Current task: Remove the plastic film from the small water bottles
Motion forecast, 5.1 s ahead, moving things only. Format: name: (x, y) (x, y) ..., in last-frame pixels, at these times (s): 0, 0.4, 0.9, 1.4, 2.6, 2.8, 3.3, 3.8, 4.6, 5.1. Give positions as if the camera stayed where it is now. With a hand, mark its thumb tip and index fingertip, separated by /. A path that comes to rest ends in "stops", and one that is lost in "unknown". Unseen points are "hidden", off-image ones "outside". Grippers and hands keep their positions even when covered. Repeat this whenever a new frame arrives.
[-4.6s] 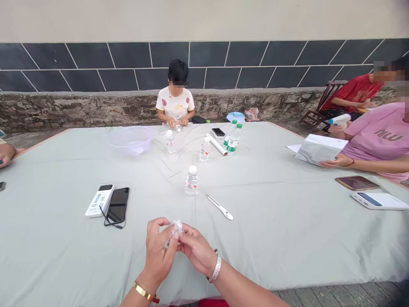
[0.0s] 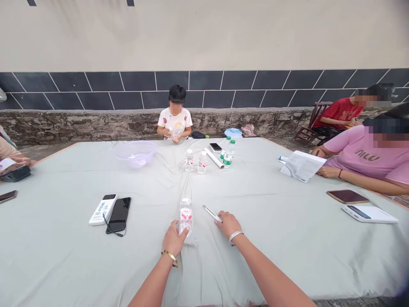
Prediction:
small water bottle with white cap: (185, 218) (186, 221) (184, 220) (180, 221) (182, 228) (180, 228) (181, 224) (156, 223) (160, 228) (176, 225)
white utility knife: (213, 215) (198, 204) (213, 241) (219, 216) stops
clear plastic film: hidden hidden hidden hidden (193, 224) (186, 236) (189, 241) (178, 230) (170, 237) (159, 234)
left hand: (187, 226)/(177, 222) (182, 224)/(179, 225) (178, 224)/(178, 225) (173, 225)/(175, 225) (178, 230)/(172, 240) (176, 229)/(172, 245) (183, 228)/(174, 215) (158, 223)/(150, 215) (147, 232)/(148, 238) (138, 234)/(139, 238)
right hand: (218, 218)/(219, 215) (202, 203)/(198, 204) (217, 236)/(211, 238) (193, 216)/(194, 216) (209, 219)/(205, 215) (192, 221)/(192, 211) (195, 240)/(195, 227) (198, 234)/(199, 223) (178, 227)/(177, 215) (183, 226)/(184, 217)

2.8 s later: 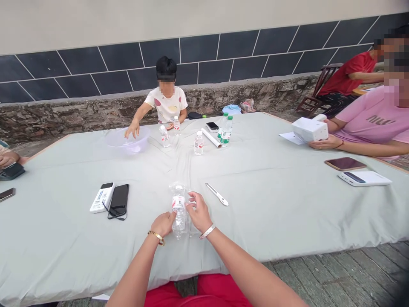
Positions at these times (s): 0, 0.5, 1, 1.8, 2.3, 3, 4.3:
small water bottle with white cap: (179, 208) (179, 205) (156, 206) (160, 210) (175, 206) (189, 194) (192, 175)
clear plastic film: (186, 215) (189, 219) (178, 210) (171, 216) (160, 215) (170, 214) (155, 222)
left hand: (176, 210)/(173, 224) (182, 207)/(173, 197) (158, 205)/(150, 199) (149, 214)/(150, 219) (140, 217)/(142, 220) (144, 216)/(146, 219) (136, 209)/(132, 209)
right hand: (191, 201)/(190, 192) (195, 217)/(195, 205) (197, 212)/(198, 202) (177, 207)/(176, 196) (182, 206)/(183, 198) (188, 205)/(193, 190) (167, 248)/(164, 248)

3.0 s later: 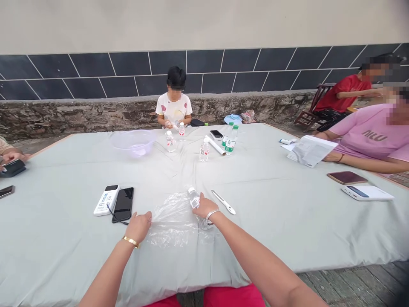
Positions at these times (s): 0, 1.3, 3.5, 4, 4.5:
small water bottle with white cap: (195, 200) (202, 181) (194, 167) (194, 148) (194, 148)
clear plastic film: (175, 220) (162, 228) (161, 218) hidden hidden
left hand: (148, 222)/(150, 224) (146, 213)/(141, 214) (165, 215)/(161, 216) unknown
right hand: (194, 212)/(198, 197) (174, 257)/(170, 257) (191, 176)/(197, 170) (191, 156)/(199, 152) (185, 183)/(186, 174)

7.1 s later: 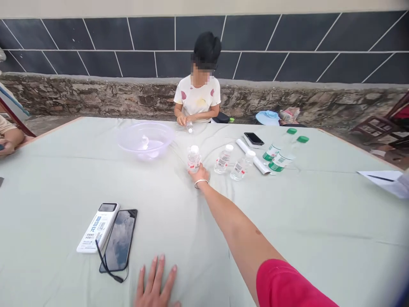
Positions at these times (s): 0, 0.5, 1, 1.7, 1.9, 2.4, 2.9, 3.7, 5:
small water bottle with white cap: (194, 161) (216, 302) outside (211, 303) (211, 305) outside (211, 306) (198, 292) outside
white utility knife: (266, 259) (266, 259) (266, 259) (253, 256) (224, 247) outside (257, 259) stops
left hand: (172, 296)/(175, 268) (172, 288)/(174, 261) (192, 271)/(189, 254) (196, 274)/(190, 256) (195, 273)/(190, 255) (196, 273)/(190, 256) (201, 277)/(188, 254) (175, 265)/(175, 252) (191, 271)/(191, 267)
right hand: (189, 171)/(196, 166) (201, 283)/(204, 261) (212, 274)/(208, 266) (265, 273)/(250, 265) (239, 255)/(224, 245) outside (228, 255)/(228, 247) (237, 257)/(233, 243) (239, 240)/(233, 234)

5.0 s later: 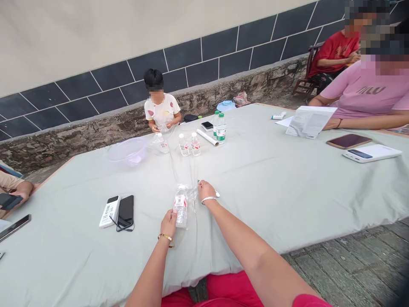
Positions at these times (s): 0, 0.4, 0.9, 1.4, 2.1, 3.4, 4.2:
small water bottle with white cap: (181, 208) (179, 207) (174, 205) (160, 211) (150, 214) (187, 180) (187, 182)
clear plastic film: (191, 198) (186, 204) (182, 206) (173, 209) (174, 212) (180, 223) (157, 227)
left hand: (174, 209)/(177, 212) (170, 211)/(175, 214) (175, 206)/(169, 206) (155, 205)/(153, 204) (152, 214)/(148, 217) (158, 232)/(157, 234) (136, 214)/(133, 214)
right hand: (200, 184)/(198, 184) (181, 213)/(185, 199) (187, 218)/(184, 207) (188, 217)/(183, 208) (191, 212)/(188, 206) (184, 188)/(190, 176) (176, 242)/(171, 242)

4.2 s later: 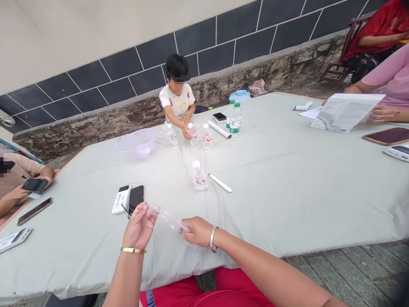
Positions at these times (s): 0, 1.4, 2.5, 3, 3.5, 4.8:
small water bottle with white cap: (172, 135) (172, 135) (172, 135) (172, 135) (174, 137) (185, 195)
small water bottle with white cap: (199, 176) (194, 161) (193, 137) stops
clear plastic film: (167, 218) (177, 206) (161, 168) hidden hidden hidden
left hand: (148, 205)/(144, 205) (173, 201)/(171, 202) (159, 166)/(156, 166) (152, 150)/(152, 151) (185, 208)/(188, 207) (192, 207)/(188, 207)
right hand: (186, 235)/(181, 234) (194, 172)/(198, 163) (187, 165)/(185, 159) (179, 152)/(181, 146) (175, 148)/(180, 143) (220, 185)/(220, 185)

